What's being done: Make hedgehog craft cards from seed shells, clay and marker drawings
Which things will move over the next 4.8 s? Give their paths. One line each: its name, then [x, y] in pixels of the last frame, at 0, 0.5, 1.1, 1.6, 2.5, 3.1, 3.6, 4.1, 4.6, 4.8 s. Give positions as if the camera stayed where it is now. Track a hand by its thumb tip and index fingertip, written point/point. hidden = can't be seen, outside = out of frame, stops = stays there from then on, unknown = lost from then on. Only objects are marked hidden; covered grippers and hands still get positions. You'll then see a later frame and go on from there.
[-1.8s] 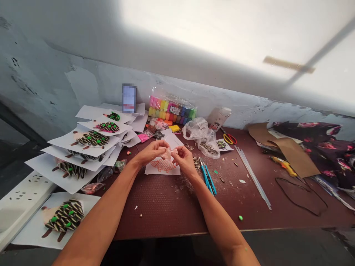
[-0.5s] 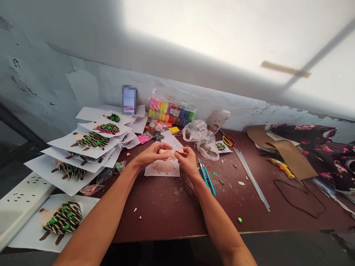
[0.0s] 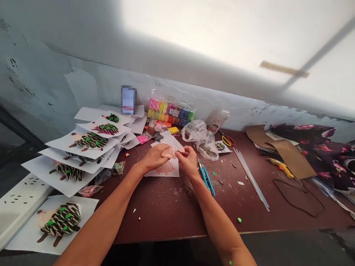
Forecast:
lump of peach clay: [168, 153] [167, 151] [165, 152] [164, 151] [164, 150] [161, 148] [163, 149] [165, 151] [166, 155] [167, 155]
left hand: [168, 157]/[171, 153] [173, 149]/[169, 152] [173, 153]/[166, 155] [173, 152]/[166, 152] [172, 153]/[166, 154] [169, 150]/[166, 149] [171, 151]/[166, 150] [170, 152]/[163, 156] [166, 153]/[165, 156] [168, 154]/[167, 156]
right hand: [175, 152]/[181, 150] [172, 150]/[172, 152] [169, 154]/[169, 157] [169, 154]/[169, 153] [169, 155]/[168, 155] [179, 155]/[177, 152] [170, 153]/[168, 152] [173, 151]/[174, 152] [172, 155]/[172, 157] [172, 155]/[172, 157]

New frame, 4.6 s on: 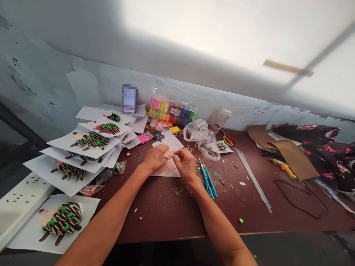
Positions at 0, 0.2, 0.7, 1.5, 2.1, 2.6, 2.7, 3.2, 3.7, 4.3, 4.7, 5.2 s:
white card with orange hedgehog drawing: [164, 169] [164, 169] [164, 169] [164, 169] [164, 169] [164, 169] [164, 169] [164, 169] [164, 169] [166, 159] stops
lump of peach clay: [168, 154] [168, 154] [169, 151] [170, 153] [169, 153] [167, 154] [166, 154] [147, 151] [133, 149] stops
left hand: [168, 153]/[167, 156] [170, 154]/[169, 156] [175, 156]/[174, 153] [178, 150]/[172, 154] [177, 150]/[173, 153] [176, 147]/[171, 152] [176, 147]/[170, 152] [145, 143]/[149, 140] [152, 153]/[154, 154] [151, 151]/[156, 150] [153, 154]/[155, 156] [157, 157]/[161, 157]
right hand: [173, 155]/[174, 157] [173, 155]/[173, 157] [173, 152]/[171, 150] [174, 153]/[172, 156] [172, 154]/[169, 156] [174, 152]/[174, 156] [173, 153]/[174, 158] [175, 152]/[175, 148] [181, 151]/[176, 152] [180, 151]/[178, 152] [172, 158]/[169, 158] [166, 162]/[165, 164]

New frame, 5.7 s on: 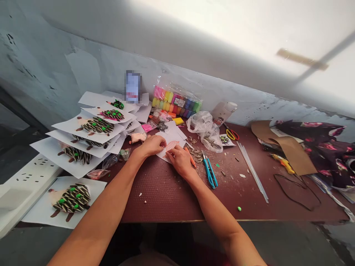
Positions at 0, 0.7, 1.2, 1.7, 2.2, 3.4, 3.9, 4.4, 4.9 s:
right hand: [167, 153]/[167, 155] [173, 156]/[167, 154] [169, 158]/[167, 159] [168, 161]/[165, 160] [165, 163]/[163, 163] [173, 157]/[166, 153] [169, 161]/[166, 159] [164, 162]/[163, 162] [164, 162]/[160, 159]

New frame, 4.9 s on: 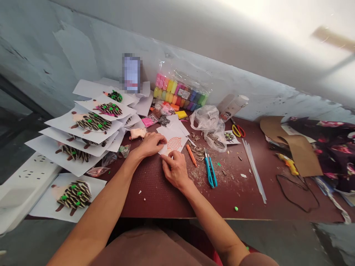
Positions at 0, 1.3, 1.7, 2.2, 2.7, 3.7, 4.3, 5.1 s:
right hand: [164, 160]/[161, 156] [172, 155]/[170, 156] [169, 157]/[168, 155] [171, 160]/[169, 155] [168, 161]/[167, 155] [171, 159]/[170, 156] [167, 157]/[168, 154] [170, 153]/[169, 148]

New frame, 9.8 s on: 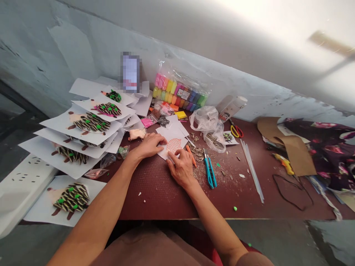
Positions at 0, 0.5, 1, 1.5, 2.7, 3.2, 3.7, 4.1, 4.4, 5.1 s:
right hand: [167, 159]/[167, 153] [166, 160]/[166, 156] [168, 159]/[167, 157] [168, 159]/[167, 153] [173, 163]/[168, 158] [173, 162]/[168, 157] [173, 161]/[166, 156] [171, 160]/[166, 157] [174, 160]/[169, 156] [175, 159]/[170, 155]

